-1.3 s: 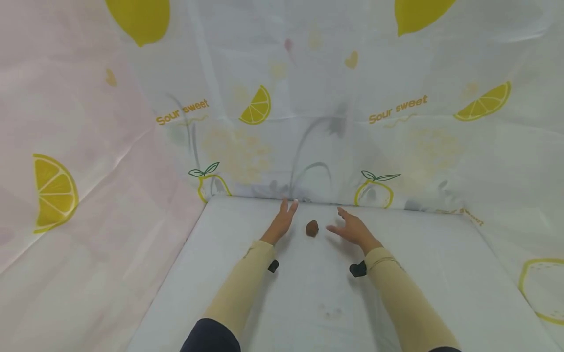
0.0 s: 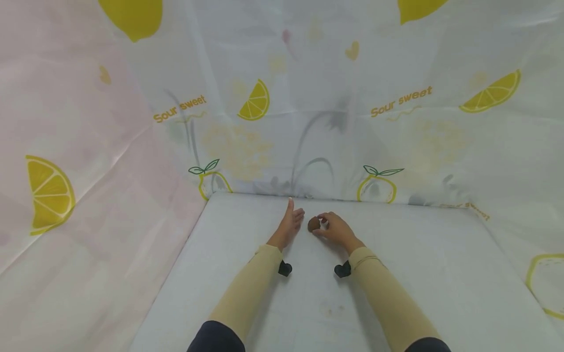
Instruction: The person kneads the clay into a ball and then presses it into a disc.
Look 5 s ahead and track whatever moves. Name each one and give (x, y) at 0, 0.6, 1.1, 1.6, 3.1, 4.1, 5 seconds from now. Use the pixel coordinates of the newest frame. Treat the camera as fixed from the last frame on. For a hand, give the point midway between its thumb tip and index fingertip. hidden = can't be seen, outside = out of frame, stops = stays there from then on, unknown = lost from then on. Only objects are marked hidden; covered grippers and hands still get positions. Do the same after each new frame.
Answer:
left hand: (293, 205) (294, 204) (298, 200) (302, 199) (303, 196) (301, 194) (314, 199)
right hand: (311, 226) (307, 222) (306, 221) (304, 216) (320, 195) (312, 204) (330, 193)

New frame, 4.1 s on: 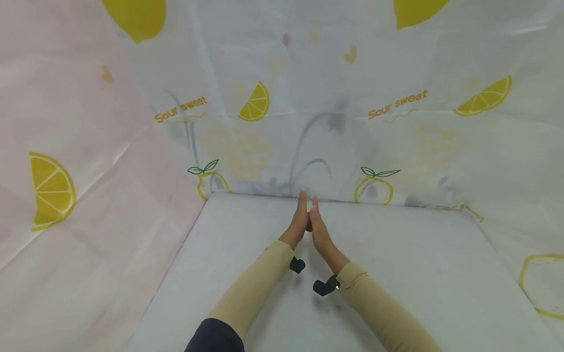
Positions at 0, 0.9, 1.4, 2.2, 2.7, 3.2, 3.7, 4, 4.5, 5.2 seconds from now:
brown clay lump: (309, 223) (322, 222) (317, 223) (315, 222) (318, 222) (320, 221) (317, 226) (317, 227) (322, 225) (324, 225)
left hand: (300, 194) (313, 199) (307, 192) (303, 193) (308, 199) (309, 194) (306, 194) (307, 196) (312, 199) (313, 195)
right hand: (310, 204) (328, 194) (314, 214) (319, 198) (322, 192) (323, 195) (317, 203) (319, 203) (326, 195) (326, 198)

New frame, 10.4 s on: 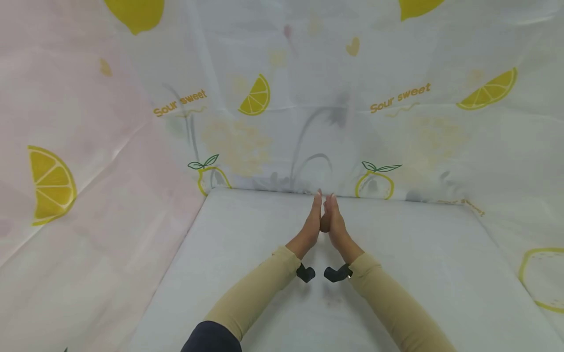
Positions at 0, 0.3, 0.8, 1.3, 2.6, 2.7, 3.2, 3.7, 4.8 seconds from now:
right hand: (326, 196) (323, 199) (328, 194) (335, 189) (329, 193) (331, 191) (337, 187) (328, 199) (334, 187)

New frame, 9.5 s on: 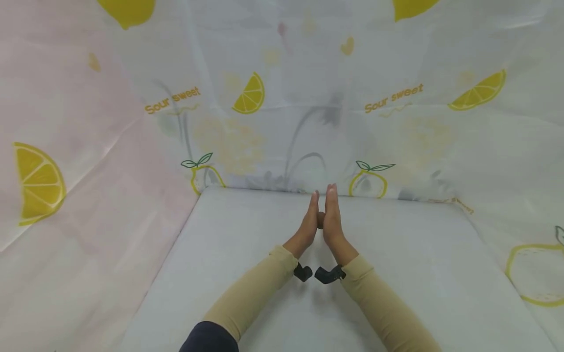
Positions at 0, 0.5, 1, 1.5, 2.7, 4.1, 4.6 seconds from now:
right hand: (329, 188) (327, 192) (321, 198) (329, 189) (326, 194) (325, 201) (336, 189)

